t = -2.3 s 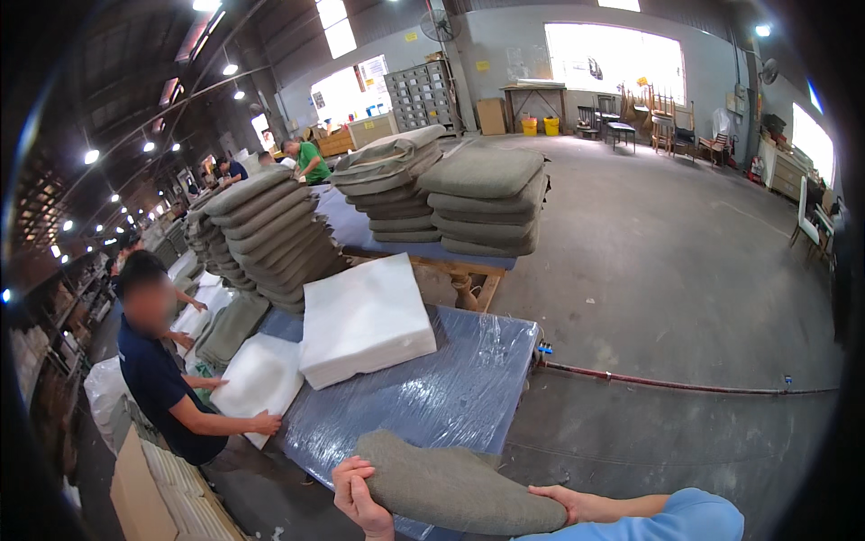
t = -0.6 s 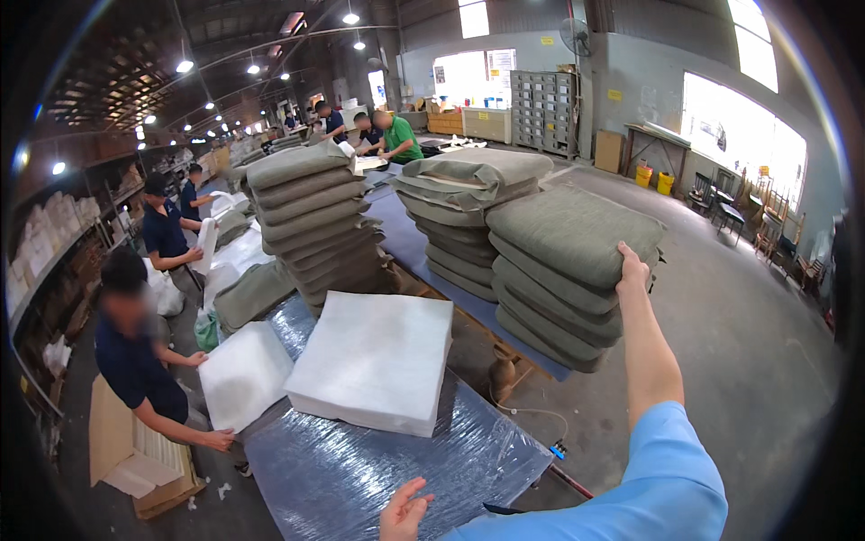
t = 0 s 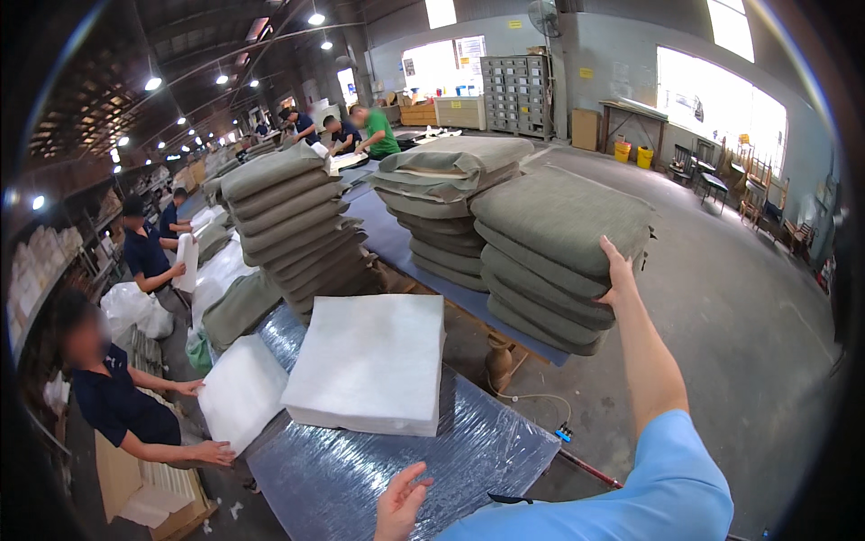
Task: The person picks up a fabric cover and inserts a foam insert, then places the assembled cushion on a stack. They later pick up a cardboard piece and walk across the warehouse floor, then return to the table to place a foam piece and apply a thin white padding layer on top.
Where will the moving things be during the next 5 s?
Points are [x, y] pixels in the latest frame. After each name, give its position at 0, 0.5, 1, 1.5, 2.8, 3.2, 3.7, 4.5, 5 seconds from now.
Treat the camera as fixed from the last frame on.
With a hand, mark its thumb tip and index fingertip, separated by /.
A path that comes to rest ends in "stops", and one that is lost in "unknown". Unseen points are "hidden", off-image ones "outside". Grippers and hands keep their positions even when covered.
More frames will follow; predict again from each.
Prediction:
large brown cardboard sheet: [118, 473] [118, 473] [118, 473] [118, 473] [118, 473] [118, 473] [118, 473] [68, 431] [48, 421]
left hand: [420, 490]/[417, 470] [426, 497]/[418, 477] [482, 508]/[478, 488] outside unknown
right hand: [599, 234]/[622, 253] [626, 236]/[624, 247] [639, 248]/[642, 251] outside/[450, 510] outside outside [133, 507]/[142, 513] [59, 430]/[60, 429] unknown

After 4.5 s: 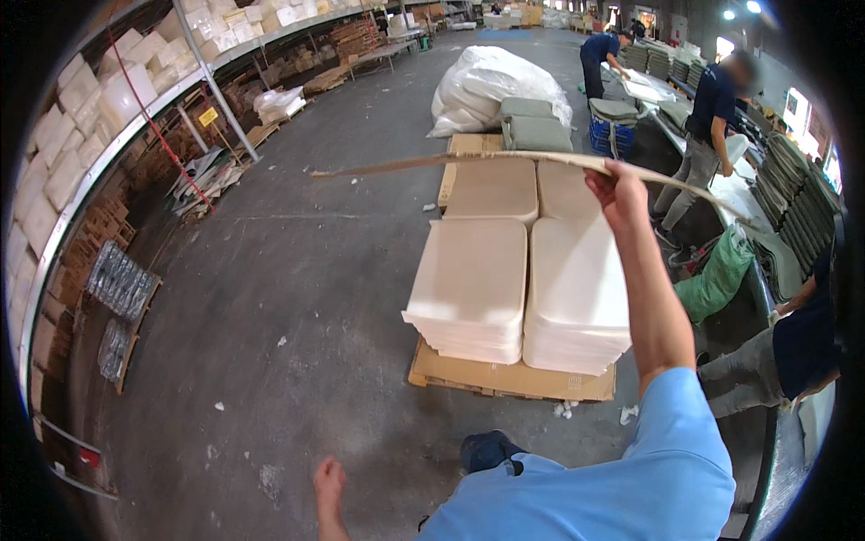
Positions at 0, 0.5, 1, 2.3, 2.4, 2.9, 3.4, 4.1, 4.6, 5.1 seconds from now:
large brown cardboard sheet: [534, 158] [449, 94] [375, 101] [310, 103] [312, 101] [319, 91] [328, 79] [328, 72] [330, 66] [325, 63]
left hand: [345, 459]/[340, 453] [294, 406]/[295, 405] [234, 381]/[237, 390] [296, 121]/[297, 119] [299, 116]/[300, 114] [298, 98]/[298, 97] [316, 80]/[318, 78] [311, 78]/[311, 75] stops
right hand: [612, 160]/[605, 159] [452, 18]/[452, 23] [351, 5]/[365, 6] [322, 66]/[330, 67] [324, 69]/[332, 71] [340, 68]/[344, 70] [353, 63]/[356, 65] [350, 58]/[353, 59] [351, 58]/[354, 59] [341, 54]/[343, 55]

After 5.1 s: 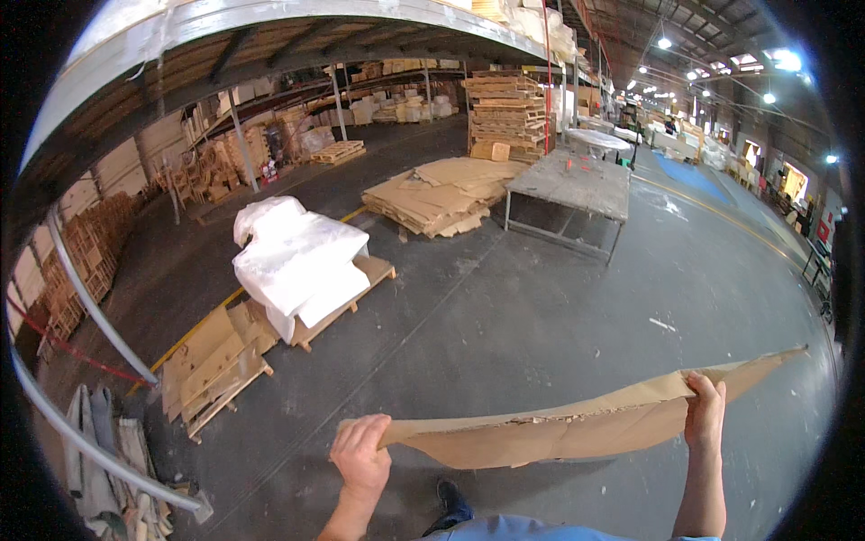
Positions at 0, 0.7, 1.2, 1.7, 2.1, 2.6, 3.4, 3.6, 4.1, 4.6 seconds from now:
large brown cardboard sheet: [561, 433] [476, 170] [434, 127] [442, 119] [438, 145] [425, 162] hidden hidden hidden hidden
left hand: [374, 435]/[385, 420] [395, 237]/[396, 229] [399, 205]/[398, 201] [401, 160]/[402, 150] [416, 198]/[414, 195] [402, 252]/[401, 263] [472, 346]/[477, 351] [494, 354]/[498, 351] outside outside
right hand: [698, 375]/[699, 377] [529, 159]/[529, 163] [448, 117]/[445, 119] [478, 124]/[483, 124] [448, 171]/[448, 175] [407, 251]/[404, 260] [343, 333]/[344, 332] [302, 405]/[302, 405] [352, 516]/[347, 519] outside

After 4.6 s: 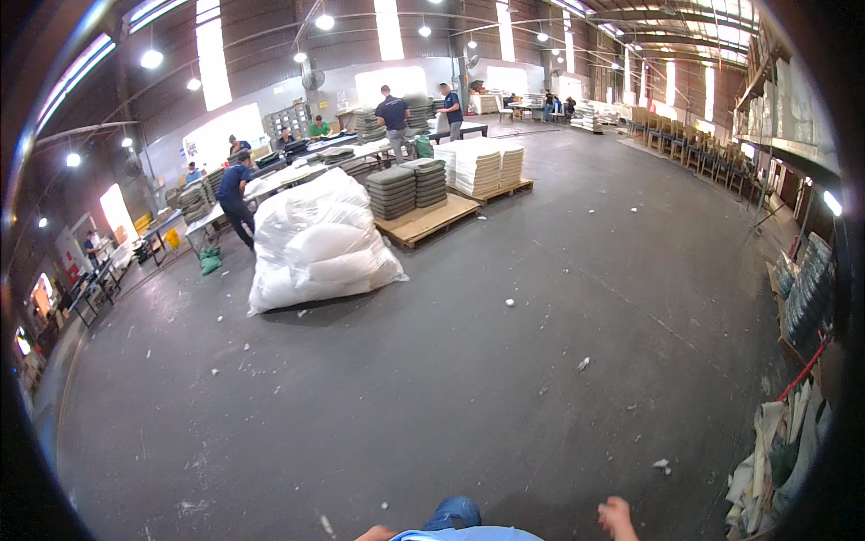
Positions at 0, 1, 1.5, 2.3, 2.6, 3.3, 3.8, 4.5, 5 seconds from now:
white foam seat pad: [506, 146] [506, 146] [506, 146] [506, 146] [506, 146] [511, 147] [510, 151] [519, 134] [526, 120]
left hand: [420, 535]/[418, 532] [512, 274]/[508, 282] [509, 207]/[507, 213] [522, 186]/[520, 189] [522, 158]/[520, 162] [512, 148]/[508, 153] [509, 150]/[508, 154] [518, 138]/[518, 143] [530, 135]/[526, 139]
right hand: [611, 511]/[619, 502] [611, 271]/[615, 274] [581, 242]/[580, 245] [585, 171]/[585, 172] [572, 181]/[572, 182] [553, 148]/[553, 150] [527, 151]/[529, 154] [527, 131]/[526, 136] [537, 113]/[535, 113]

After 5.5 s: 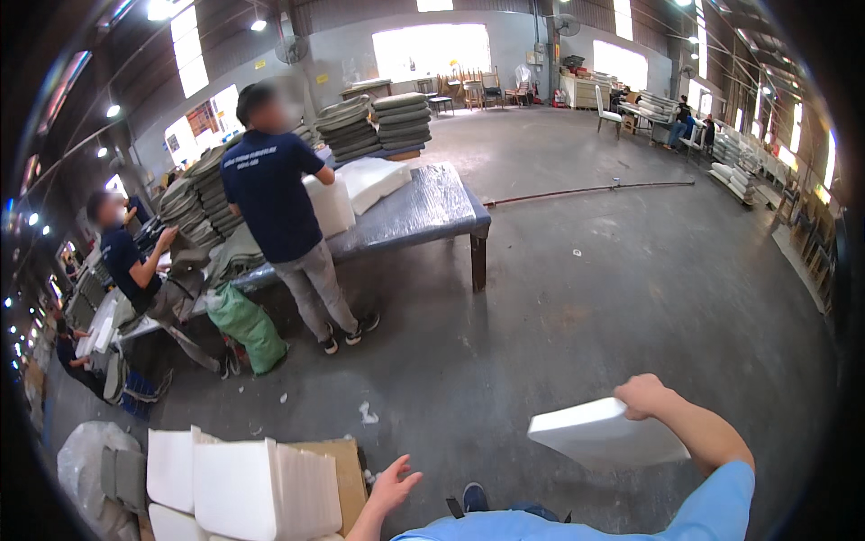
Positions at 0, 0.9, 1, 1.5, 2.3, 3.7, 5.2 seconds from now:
white foam seat pad: [608, 436] [477, 175] [475, 177] [430, 130] [403, 138] [447, 149] [426, 185]
left hand: [423, 476]/[407, 457] [474, 220]/[466, 218] [468, 215]/[460, 214] [420, 163]/[414, 165] [425, 143]/[425, 138] [412, 186]/[422, 201] [392, 220]/[393, 230]
right hand: [627, 408]/[622, 400] [511, 168]/[493, 158] [507, 162]/[493, 149] [512, 179]/[520, 184] [434, 149]/[434, 141] [495, 164]/[500, 163] [465, 200]/[473, 201]

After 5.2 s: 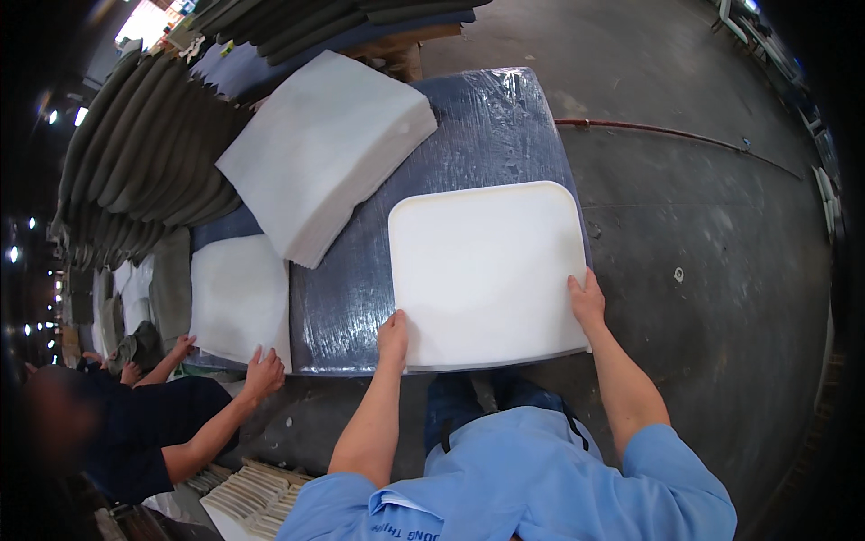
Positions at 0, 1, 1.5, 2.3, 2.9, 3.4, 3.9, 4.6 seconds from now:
white foam seat pad: [488, 276] [492, 274] [493, 275] [428, 319] [428, 319] [428, 319] [428, 319] hidden
left hand: [400, 309]/[403, 312] [415, 299]/[389, 291] [436, 307]/[389, 292] [432, 430]/[419, 418] [398, 525]/[405, 521] [457, 507]/[463, 502] outside [309, 537]/[321, 535]
right hand: [570, 275]/[585, 263] [568, 270]/[588, 244] [555, 270]/[572, 238] [526, 316]/[521, 273] [453, 363]/[442, 334] [365, 445]/[349, 440] [304, 508]/[297, 499] [178, 380]/[182, 374]

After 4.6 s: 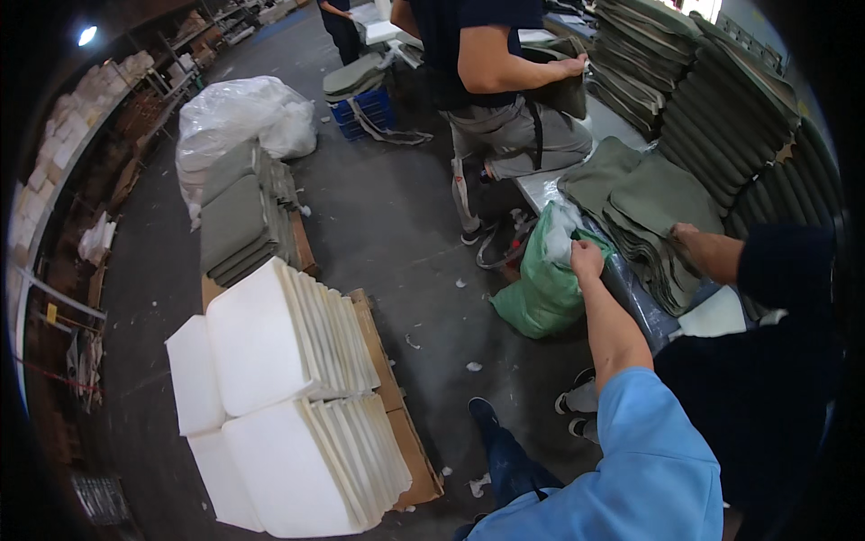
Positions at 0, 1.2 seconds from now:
wad of white fiber stuffing: [562, 237] [569, 195]
left hand: [417, 536]/[416, 533] [458, 370]/[442, 342]
right hand: [573, 239]/[578, 243] [584, 176]/[574, 174]

